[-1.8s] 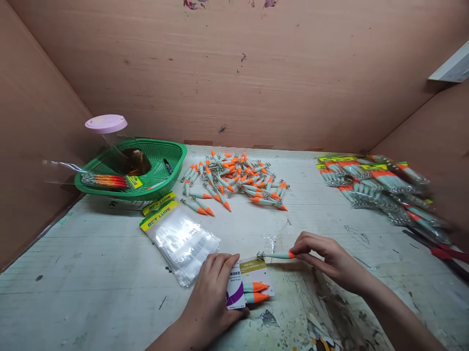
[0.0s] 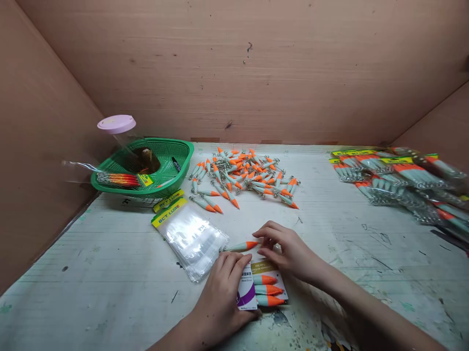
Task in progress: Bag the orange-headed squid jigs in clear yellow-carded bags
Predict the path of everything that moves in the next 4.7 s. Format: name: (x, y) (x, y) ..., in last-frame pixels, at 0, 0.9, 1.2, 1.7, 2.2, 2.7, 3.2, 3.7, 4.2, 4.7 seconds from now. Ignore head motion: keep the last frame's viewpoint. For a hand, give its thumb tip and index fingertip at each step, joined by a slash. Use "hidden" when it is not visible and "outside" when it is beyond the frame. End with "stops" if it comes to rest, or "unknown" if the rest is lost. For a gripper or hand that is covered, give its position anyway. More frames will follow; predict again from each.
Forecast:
folded white and purple card: (253, 286) (252, 288) (251, 290) (254, 290) (253, 288) (251, 288) (250, 290) (250, 291) stops
orange-headed squid jig: (242, 247) (268, 265) (259, 273) (262, 277) stops
orange-headed squid jig: (231, 197) (231, 197) (231, 197) (232, 197) (271, 244) (263, 266) stops
left hand: (256, 312)/(255, 258) (259, 314)/(256, 261) (258, 318)/(255, 263) (256, 319)/(255, 262) (262, 324)/(254, 262) (263, 321)/(254, 263) (262, 321)/(254, 264) stops
right hand: (261, 246)/(254, 241) (275, 264)/(277, 269) (267, 271)/(264, 282) (234, 200)/(235, 201) (278, 244)/(279, 247) (271, 265)/(269, 270) (268, 266)/(266, 271) (268, 265)/(263, 270) (263, 266)/(261, 274) (269, 269)/(264, 273)

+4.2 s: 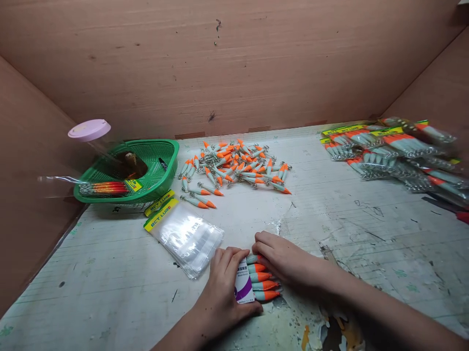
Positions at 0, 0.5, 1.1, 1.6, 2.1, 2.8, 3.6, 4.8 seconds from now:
folded white and purple card: (246, 282) (245, 284) (243, 284) (243, 284) (244, 282) (245, 285) (272, 268) (276, 266)
orange-headed squid jig: (259, 277) (259, 277) (259, 277) (259, 277) (259, 277) (259, 277) (276, 267) (279, 251)
orange-headed squid jig: (256, 268) (256, 268) (256, 268) (256, 268) (256, 268) (256, 268) (264, 262) (269, 251)
orange-headed squid jig: (254, 258) (255, 259) (257, 259) (255, 261) (258, 257) (257, 256) (256, 255) (259, 250)
orange-headed squid jig: (264, 286) (264, 286) (264, 286) (264, 286) (264, 286) (264, 286) (288, 267) (288, 249)
orange-headed squid jig: (265, 295) (265, 295) (265, 295) (265, 295) (265, 295) (265, 295) (300, 268) (296, 250)
left hand: (259, 308)/(252, 254) (258, 309)/(252, 256) (247, 314)/(243, 252) (247, 302)/(246, 255) (249, 299)/(248, 252) (256, 301)/(246, 251) (269, 290)/(251, 249) (156, 238)/(147, 239)
right hand: (258, 256)/(257, 263) (264, 257)/(260, 262) (262, 257)/(259, 262) (259, 258)/(254, 261) (263, 253)/(259, 258) (267, 250)/(262, 251) (278, 278)/(265, 266) (288, 263)/(273, 246)

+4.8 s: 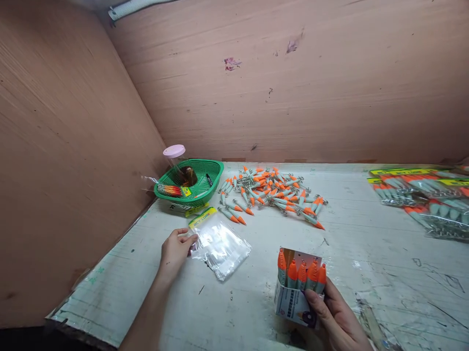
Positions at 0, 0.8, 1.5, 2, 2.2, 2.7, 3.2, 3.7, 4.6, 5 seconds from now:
folded white and purple card: (298, 292) (297, 302) (291, 303) (293, 302) (294, 301) (282, 315) (299, 310) (326, 320) (317, 308) (321, 294)
orange-headed squid jig: (302, 277) (300, 277) (289, 275) (289, 274) (289, 273) (274, 280) (281, 275) (292, 285) (281, 289) (282, 281)
orange-headed squid jig: (292, 275) (289, 275) (280, 274) (281, 275) (281, 275) (267, 284) (274, 280) (290, 296) (283, 301) (288, 295)
orange-headed squid jig: (282, 268) (279, 267) (271, 269) (271, 270) (271, 270) (260, 285) (267, 283) (286, 303) (279, 310) (286, 305)
orange-headed squid jig: (311, 277) (309, 277) (299, 275) (298, 274) (298, 273) (282, 278) (288, 272) (299, 280) (287, 282) (287, 275)
orange-headed squid jig: (320, 280) (321, 280) (308, 275) (306, 273) (305, 272) (289, 276) (294, 268) (297, 268) (277, 270) (279, 265)
clear bag with yellow header: (214, 242) (262, 224) (247, 223) (249, 235) (247, 230) (254, 230) (262, 236) (264, 268) (245, 286) (251, 285)
left hand: (197, 236)/(190, 234) (262, 233)/(260, 234) (255, 239)/(246, 240) (261, 244)/(255, 238) (262, 245)/(260, 239) (264, 248)/(268, 240) (267, 251)/(274, 244) (287, 299)/(295, 280) (278, 286)/(282, 290) (276, 282)/(280, 288)
right hand: (310, 292)/(298, 273) (313, 293)/(308, 268) (301, 290)/(298, 265) unknown

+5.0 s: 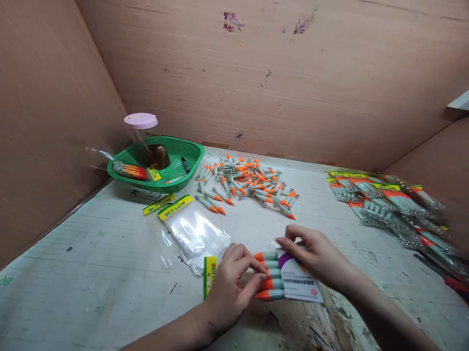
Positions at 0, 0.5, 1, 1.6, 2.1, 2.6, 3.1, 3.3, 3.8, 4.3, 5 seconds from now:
folded white and purple card: (299, 279) (293, 279) (293, 287) (347, 259) stops
clear bag with yellow header: (234, 277) (235, 280) (232, 282) (240, 284) (245, 284) (248, 282) (248, 295) (248, 295) (250, 303) (254, 292) (258, 287)
left hand: (260, 272)/(265, 277) (260, 270)/(264, 277) (259, 272)/(265, 279) (261, 277)/(267, 285) (275, 339)/(278, 265) (275, 309)/(285, 297) (274, 286)/(283, 285) (274, 291)/(281, 294) (288, 309)/(284, 311) (286, 310)/(282, 310) (289, 314)/(289, 296)
right hand: (275, 241)/(292, 255) (275, 234)/(294, 248) (277, 235)/(298, 250) (357, 233)/(366, 249) (290, 304)/(285, 297) (290, 296)/(283, 292) (290, 295)/(283, 291) (289, 295)/(283, 292) (291, 294)/(285, 294) (297, 311)/(290, 310) (303, 323)/(296, 310)

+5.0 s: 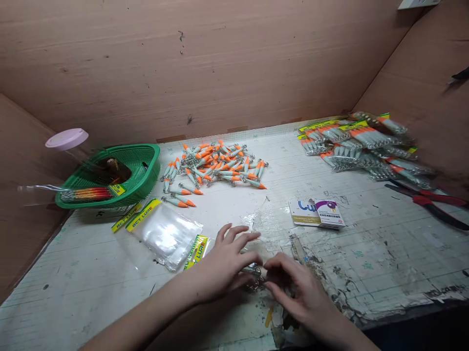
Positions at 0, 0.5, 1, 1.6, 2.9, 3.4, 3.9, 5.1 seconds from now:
clear bag with yellow header: (226, 265) (244, 251) (240, 247) (237, 245) (235, 242) (237, 240) (249, 239) (246, 238)
left hand: (256, 280)/(256, 264) (252, 293)/(257, 247) (247, 284)/(252, 239) (235, 281)/(248, 237) (232, 281)/(237, 272) (237, 273)/(238, 276) (235, 275)/(237, 266) (234, 279)/(240, 269)
right hand: (271, 283)/(263, 274) (281, 274)/(280, 282) (264, 280)/(259, 276) (260, 279)/(256, 272) (252, 280)/(247, 281) (249, 276)/(245, 281) (249, 273)/(248, 280) (252, 275)/(243, 271)

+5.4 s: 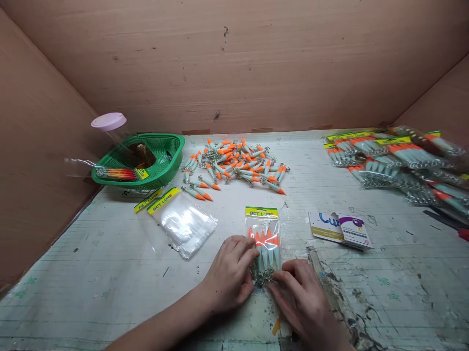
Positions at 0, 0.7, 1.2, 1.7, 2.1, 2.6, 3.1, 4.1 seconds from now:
clear bag with yellow header: (263, 244) (257, 239) (255, 238) (243, 246) (239, 242) stops
left hand: (242, 275)/(260, 259) (258, 266)/(258, 278) (242, 253)/(248, 256) (263, 274)/(267, 250) (255, 279)/(264, 255) (252, 282)/(264, 250) (240, 276)/(250, 247) (236, 276)/(251, 243)
right hand: (280, 281)/(276, 282) (279, 264)/(273, 265) (277, 246)/(274, 252) (266, 254)/(265, 263) (265, 261)/(259, 269) (267, 272)/(265, 282) (259, 269)/(252, 269) (252, 277)/(249, 265)

